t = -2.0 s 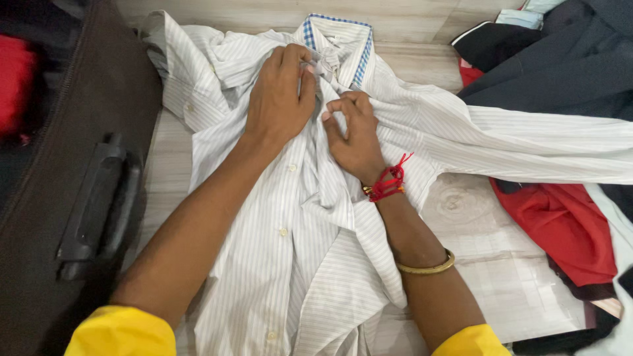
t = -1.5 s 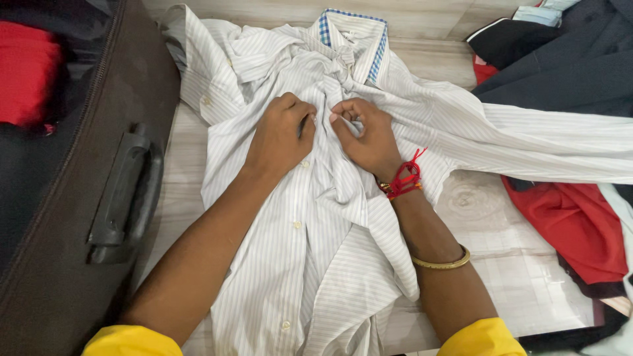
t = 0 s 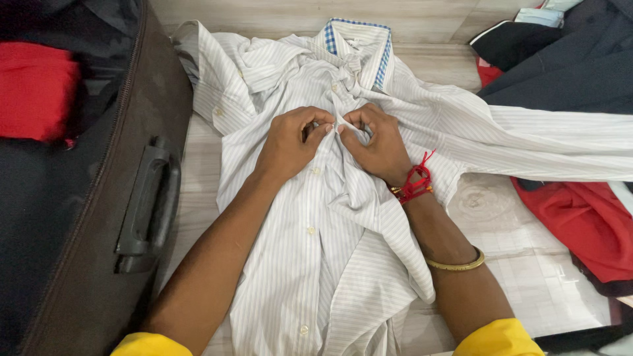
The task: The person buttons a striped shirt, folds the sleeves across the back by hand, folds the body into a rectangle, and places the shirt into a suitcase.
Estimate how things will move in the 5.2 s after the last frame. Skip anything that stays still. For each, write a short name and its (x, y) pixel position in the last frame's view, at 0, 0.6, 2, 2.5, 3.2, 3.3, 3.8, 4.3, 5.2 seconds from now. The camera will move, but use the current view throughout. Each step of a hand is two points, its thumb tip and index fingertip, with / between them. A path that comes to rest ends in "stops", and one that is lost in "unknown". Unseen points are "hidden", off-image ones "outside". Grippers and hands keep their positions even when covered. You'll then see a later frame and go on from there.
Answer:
left hand: (329, 128)/(330, 121) (330, 130)/(328, 111) (323, 135)/(337, 107) (325, 130)/(326, 124) (324, 127)/(325, 121) (320, 126)/(322, 121) (303, 109)/(304, 103) (294, 98)/(290, 91) (309, 164)/(312, 156)
right hand: (341, 130)/(345, 126) (338, 133)/(338, 125) (334, 141)/(337, 130) (338, 132)/(342, 125) (338, 132)/(336, 126) (338, 133)/(338, 127) (342, 153)/(349, 150) (345, 145)/(346, 145) (340, 155)/(344, 155)

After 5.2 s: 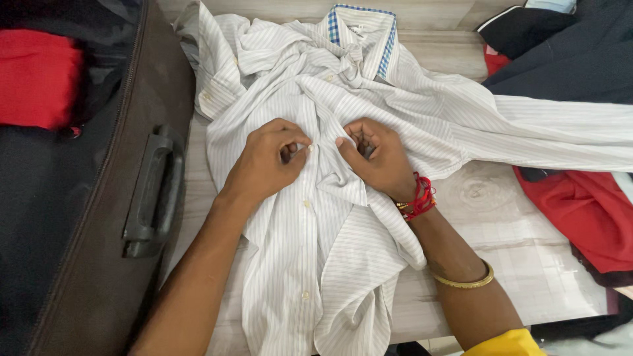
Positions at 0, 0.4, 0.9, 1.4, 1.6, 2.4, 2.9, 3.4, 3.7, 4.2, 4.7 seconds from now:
left hand: (307, 152)/(310, 143) (312, 146)/(309, 144) (322, 143)/(317, 141) (321, 144)/(322, 141) (321, 156)/(326, 142) (323, 152)/(324, 145) (319, 157)/(324, 151) (324, 155)/(329, 137) (323, 154)/(324, 144) (318, 153)/(320, 144) (313, 149)/(315, 138)
right hand: (339, 143)/(343, 142) (332, 150)/(340, 144) (332, 152)/(339, 145) (329, 153)/(334, 147) (330, 150)/(336, 144) (334, 148)/(331, 141) (348, 144)/(335, 146) (338, 148)/(333, 149) (335, 149)/(332, 149) (337, 149)/(331, 144) (332, 156)/(330, 152)

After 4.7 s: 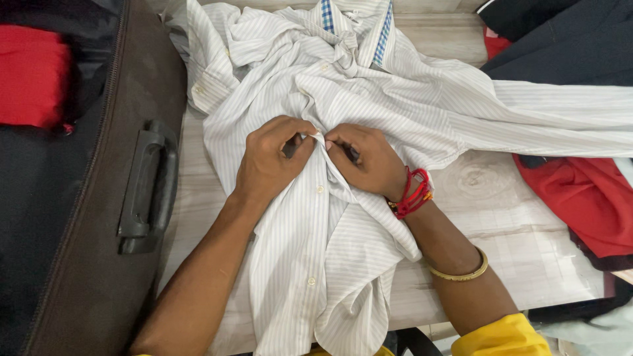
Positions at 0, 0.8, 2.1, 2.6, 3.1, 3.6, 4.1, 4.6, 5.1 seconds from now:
white striped shirt with blue checked collar: (324, 137) (320, 130) (322, 125) stops
left hand: (310, 140)/(311, 129) (300, 134)/(304, 122) (318, 152)/(311, 147) (324, 148)/(326, 133) (324, 147)/(323, 138) (328, 155)/(325, 149) stops
right hand: (329, 147)/(326, 143) (335, 148)/(333, 141) (344, 133)/(341, 143) (337, 142)/(336, 155) (335, 140)/(333, 148) (336, 152)/(331, 151) (337, 153)/(332, 153) (337, 154)/(330, 147) (335, 155)/(330, 152)

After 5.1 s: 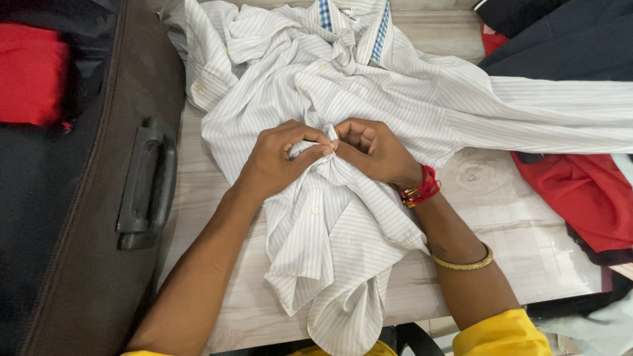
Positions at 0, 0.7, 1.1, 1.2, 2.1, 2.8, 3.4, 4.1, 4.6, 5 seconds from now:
left hand: (327, 153)/(324, 144) (328, 149)/(322, 142) (328, 151)/(318, 141) (328, 151)/(319, 142) (326, 146)/(325, 138) (326, 147)/(325, 139) (329, 148)/(323, 135) (318, 134)/(315, 126) (271, 108)/(279, 98) (319, 164)/(328, 159)
right hand: (335, 150)/(330, 147) (337, 147)/(332, 141) (344, 141)/(333, 139) (343, 144)/(335, 141) (341, 146)/(330, 135) (342, 140)/(332, 131) (339, 145)/(330, 134) (336, 143)/(328, 140) (341, 122)/(333, 109) (380, 99)/(366, 88)

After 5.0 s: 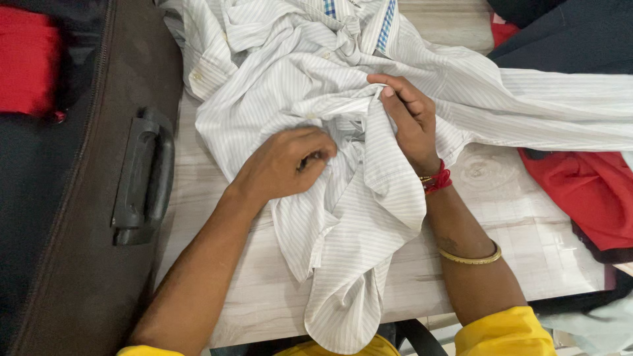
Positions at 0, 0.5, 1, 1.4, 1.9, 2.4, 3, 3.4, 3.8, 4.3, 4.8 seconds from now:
white striped shirt with blue checked collar: (326, 109) (325, 108) (323, 109) (323, 110) (323, 111) (322, 108) (322, 113) (320, 110) (321, 110) (325, 117) (332, 134)
left hand: (322, 158)/(330, 154) (300, 137)/(302, 121) (283, 119)/(274, 142) (287, 107)/(261, 131) (327, 137)/(318, 129) (266, 89)/(262, 79) (261, 100)/(262, 84) (286, 101)/(277, 91) (311, 120)/(297, 91) (292, 117)/(299, 144) (342, 135)/(359, 163)
right hand: (384, 92)/(370, 81) (397, 89)/(388, 84) (351, 109)/(353, 113) (361, 107)/(360, 113) (373, 104)/(366, 114) (407, 84)/(402, 76) (389, 108)/(400, 95) (314, 126)/(320, 100) (358, 93)/(350, 108) (370, 120)/(362, 122) (421, 255)/(423, 255)

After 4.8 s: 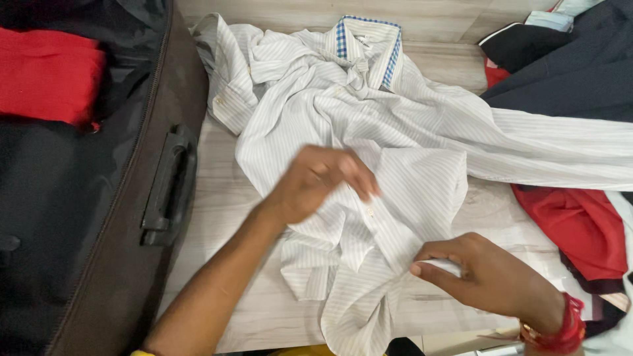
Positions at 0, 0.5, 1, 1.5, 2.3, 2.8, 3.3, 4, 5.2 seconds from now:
white striped shirt with blue checked collar: (344, 158) (354, 169) (401, 196) (401, 197) (372, 217) (366, 211) (373, 211) (387, 234) (401, 197)
left hand: (356, 162)/(369, 187) (300, 175)/(294, 151) (391, 293)/(386, 273) (356, 132)/(360, 110) (288, 225)/(274, 192) (283, 212)/(261, 193) (303, 191)/(280, 166) (268, 180)/(254, 183) (252, 186)/(241, 142)
right hand: (425, 275)/(427, 276) (332, 326)/(321, 288) (553, 293)/(538, 266) (459, 289)/(472, 242) (460, 234)/(459, 195) (449, 243)/(461, 205) (458, 240)/(463, 197) (505, 264)/(504, 246) (538, 163)/(534, 144)

